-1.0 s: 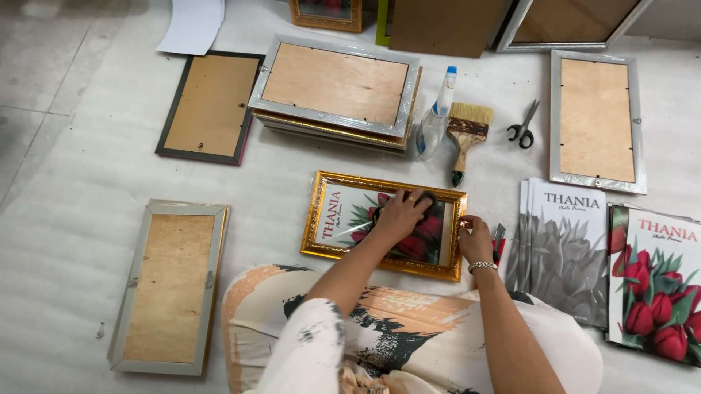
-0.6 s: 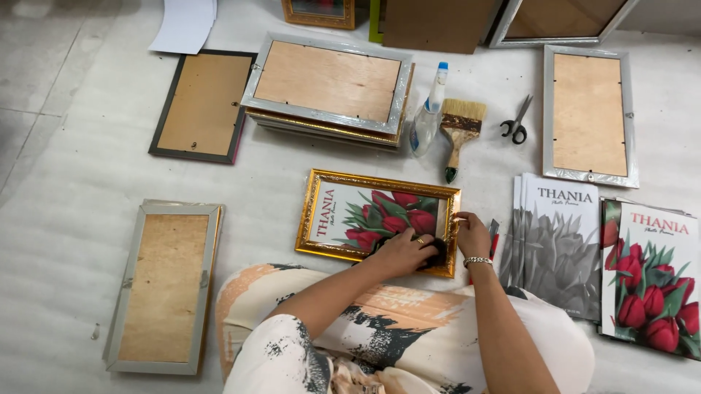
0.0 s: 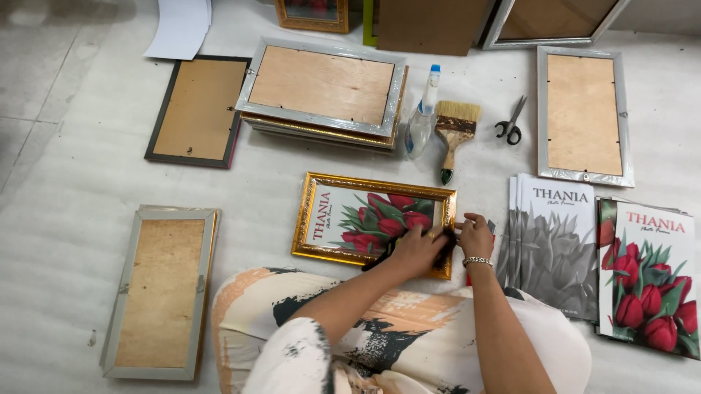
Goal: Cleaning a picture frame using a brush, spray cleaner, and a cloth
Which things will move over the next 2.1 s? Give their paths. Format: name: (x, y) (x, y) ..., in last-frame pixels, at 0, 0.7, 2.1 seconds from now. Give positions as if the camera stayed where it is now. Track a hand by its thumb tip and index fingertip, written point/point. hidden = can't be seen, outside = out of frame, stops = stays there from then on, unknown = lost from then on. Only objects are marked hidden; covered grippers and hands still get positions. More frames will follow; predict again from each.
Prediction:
dark cleaning cloth: (429, 247) (424, 242) (366, 241)
left hand: (437, 247)/(444, 236) (430, 248)/(438, 236) (369, 251)/(378, 239)

